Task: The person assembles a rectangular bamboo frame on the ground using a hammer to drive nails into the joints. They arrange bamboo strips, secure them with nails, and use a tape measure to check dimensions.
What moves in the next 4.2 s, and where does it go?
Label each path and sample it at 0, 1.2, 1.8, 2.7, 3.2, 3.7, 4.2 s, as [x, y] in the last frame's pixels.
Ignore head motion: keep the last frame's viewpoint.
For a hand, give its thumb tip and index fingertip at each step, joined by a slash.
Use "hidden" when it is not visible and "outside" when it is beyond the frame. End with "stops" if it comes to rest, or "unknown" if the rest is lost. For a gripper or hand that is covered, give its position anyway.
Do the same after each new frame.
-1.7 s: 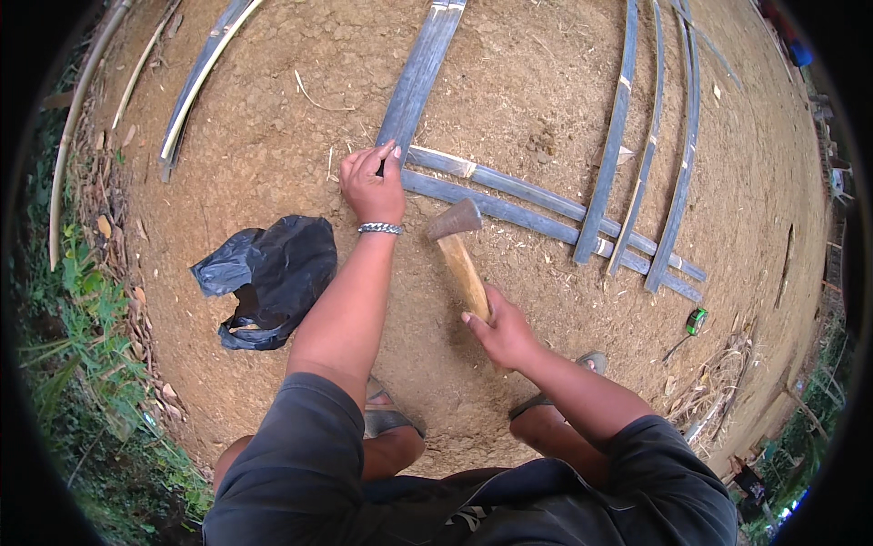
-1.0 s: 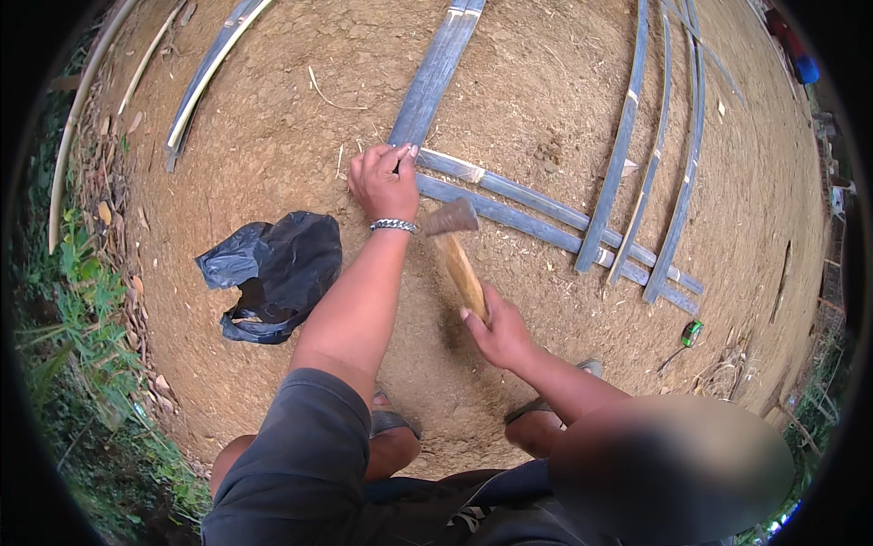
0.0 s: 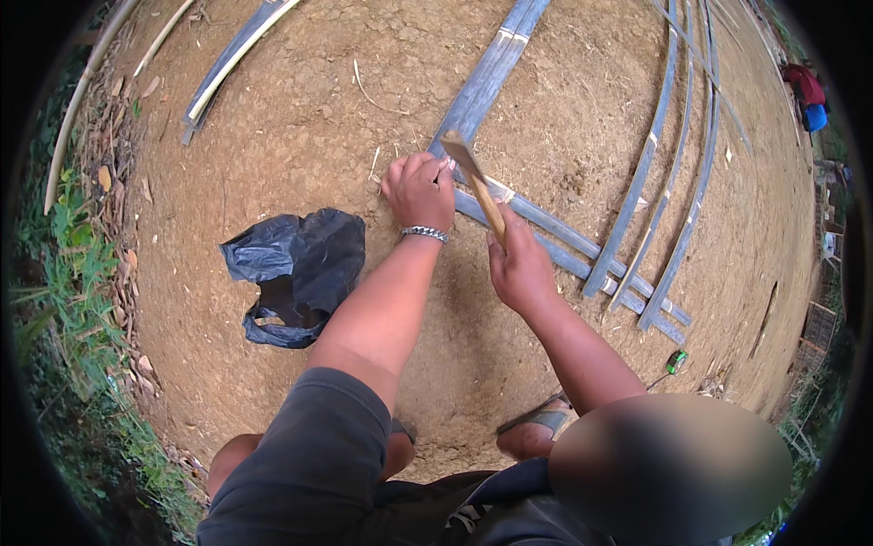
wooden-handled hatchet: [479, 188] [488, 186] [533, 178] [474, 193] [504, 215] [482, 212] [468, 203]
left hand: [444, 169]/[443, 165] [447, 168]/[443, 165] [455, 110]/[441, 86] [483, 124]/[505, 98] unknown
right hand: [494, 240]/[498, 201] [501, 238]/[506, 198] [514, 239]/[532, 208] [495, 257]/[498, 208] [499, 255]/[502, 210] [494, 260]/[496, 219] [491, 254]/[492, 227]

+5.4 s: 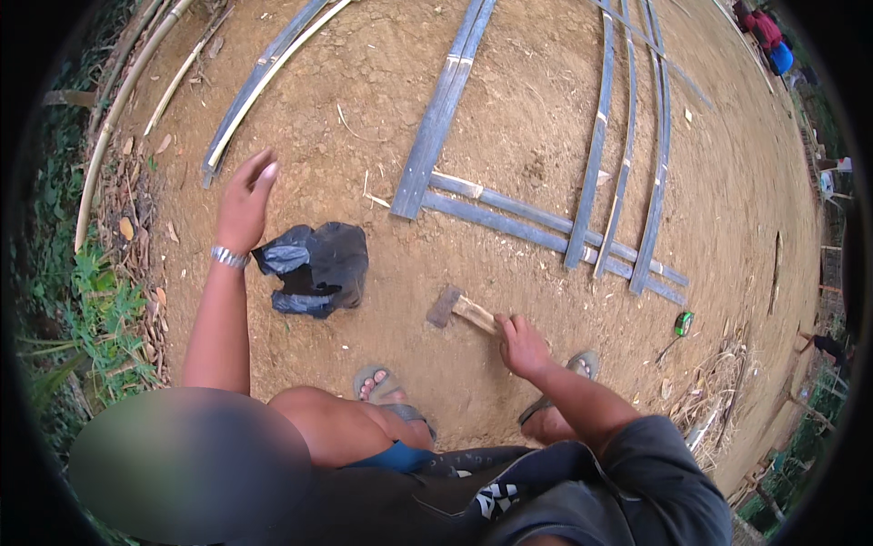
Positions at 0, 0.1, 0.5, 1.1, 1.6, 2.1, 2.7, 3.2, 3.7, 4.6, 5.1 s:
wooden-handled hatchet: [464, 310] [460, 307] [460, 303] [459, 308] [457, 310] [458, 310] [606, 347] [615, 353] [644, 304] [670, 277] [672, 279]
small metal nail: hidden hidden hidden hidden hidden hidden hidden [586, 287] [623, 336] hidden hidden
left hand: [275, 168]/[272, 155] [261, 217]/[260, 208] [313, 314]/[306, 290] [303, 274]/[292, 269] [294, 254]/[287, 245] [281, 262]/[280, 247] [554, 298]/[549, 291] [583, 291]/[581, 287] [626, 334]/[621, 325] [619, 276]/[613, 272] [611, 270]/[607, 269]
right hand: [505, 337]/[499, 317] [506, 337]/[498, 316] [508, 331]/[500, 314] [498, 339]/[493, 321] [496, 345]/[491, 324] [500, 341]/[492, 324] [624, 379]/[629, 360] [619, 392]/[627, 379] [626, 342]/[626, 337] [660, 311]/[666, 299] [670, 306]/[672, 294]

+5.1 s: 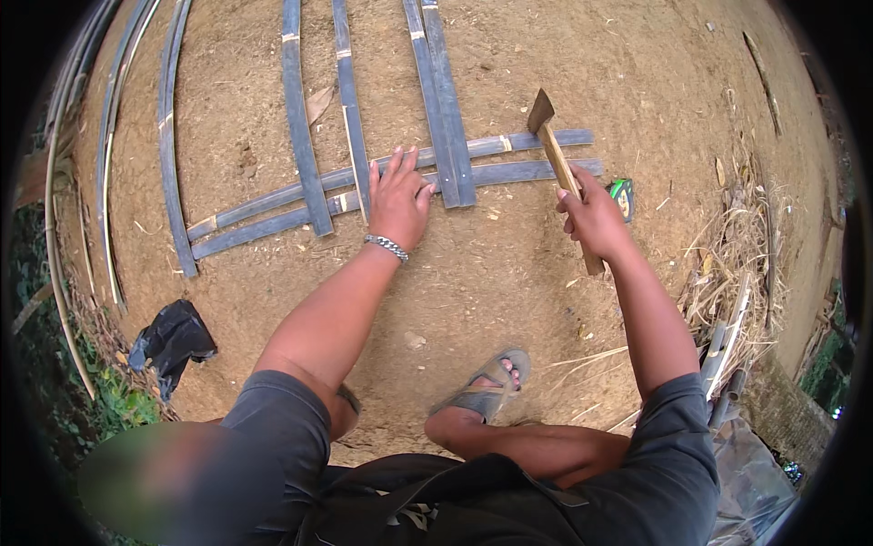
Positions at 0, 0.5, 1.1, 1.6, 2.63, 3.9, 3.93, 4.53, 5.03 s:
wooden-handled hatchet: [552, 147] [560, 137] [561, 146] [550, 160] [544, 160] [544, 167] [534, 177] [497, 187] [488, 184]
small metal nail: hidden hidden hidden [434, 161] [466, 146] stops
left hand: [429, 188]/[424, 190] [431, 188]/[425, 188] [436, 186]/[429, 188] [433, 164]/[430, 158] [454, 153]/[453, 149] [457, 155]/[457, 153] stops
right hand: [561, 192]/[569, 168] [566, 186]/[572, 161] [562, 196]/[571, 167] [536, 208]/[553, 183] [531, 212]/[547, 185] [529, 223]/[543, 194] [526, 226]/[540, 196] [506, 239]/[513, 200] [506, 237]/[512, 196]

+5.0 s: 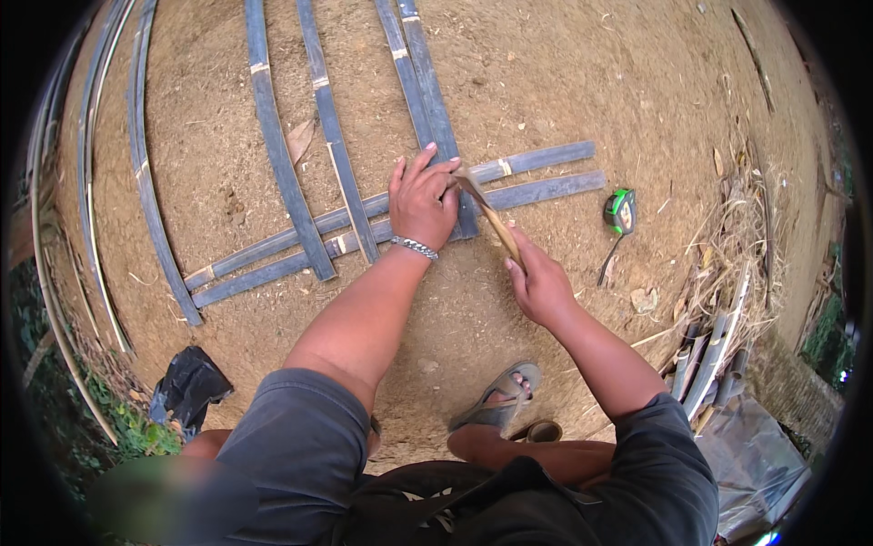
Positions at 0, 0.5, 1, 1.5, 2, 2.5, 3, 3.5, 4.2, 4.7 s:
wooden-handled hatchet: [488, 212] [506, 215] [493, 213] [505, 154] [505, 146] [505, 225] [475, 221] [535, 283] [534, 275] [477, 211]
left hand: [453, 185]/[455, 180] [451, 185]/[456, 180] [454, 189]/[456, 186] [451, 185]/[454, 182] [461, 92]/[456, 59] [470, 103]/[464, 64] [471, 97]/[467, 58] unknown
right hand: [510, 265]/[515, 224] [513, 266]/[518, 226] [514, 266]/[517, 224] [479, 217]/[515, 177] [459, 210]/[512, 174] [489, 280]/[509, 246] [487, 280]/[501, 239] [483, 297]/[505, 261] [486, 291]/[501, 260] [475, 279]/[493, 245]

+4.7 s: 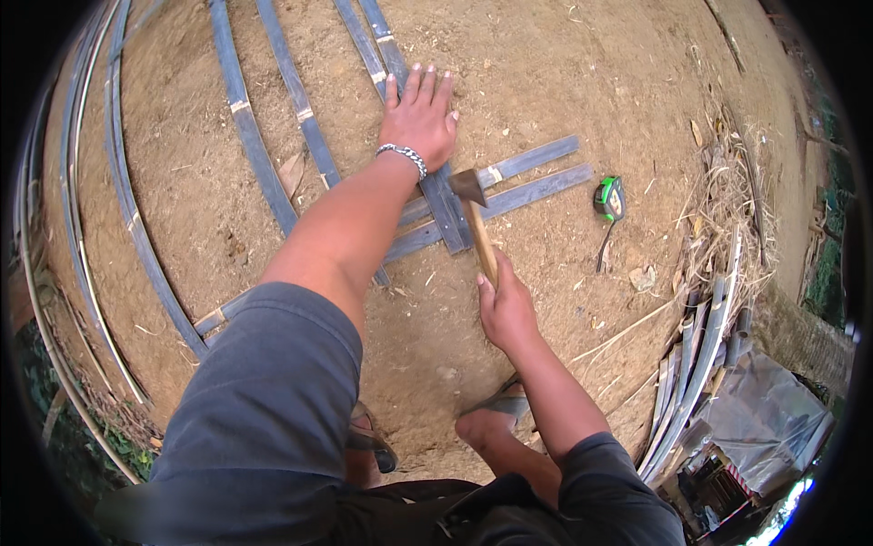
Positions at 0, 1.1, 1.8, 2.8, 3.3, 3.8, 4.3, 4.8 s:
wooden-handled hatchet: [475, 218] [558, 256] [500, 244] [500, 233] [483, 233] [470, 227] [468, 227] [460, 228]
small metal nail: hidden hidden [453, 305] [440, 176] [436, 192] stops
left hand: [452, 110]/[445, 72] [440, 283]/[440, 275] [447, 304]/[443, 289] [436, 181]/[431, 174] [429, 192]/[428, 186] stops
right hand: [482, 284]/[494, 249] [539, 300]/[553, 282] [457, 305]/[477, 280] [452, 293]/[477, 265] [441, 301]/[464, 270] [461, 291]/[481, 258] [472, 291]/[486, 251] [471, 290]/[482, 252]

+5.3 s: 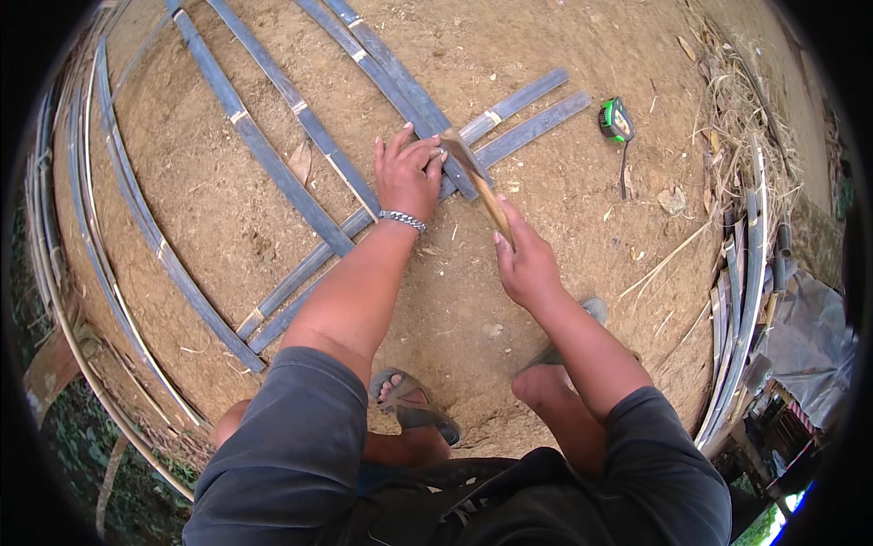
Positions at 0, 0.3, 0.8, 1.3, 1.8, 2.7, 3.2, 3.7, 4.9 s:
wooden-handled hatchet: [476, 176] [487, 170] [499, 182] [481, 185] [516, 157] [493, 211] [474, 199] [471, 193] [474, 147]
left hand: [438, 157]/[438, 152] [439, 160]/[439, 149] [437, 70]/[430, 37] [440, 76]/[436, 44] unknown
right hand: [497, 239]/[500, 196] [503, 234]/[509, 192] [514, 240]/[520, 199] [505, 245]/[505, 203] [521, 223]/[527, 191] [529, 253]/[520, 216] [526, 242]/[508, 206] [521, 239]/[505, 202] [523, 209]/[516, 167]

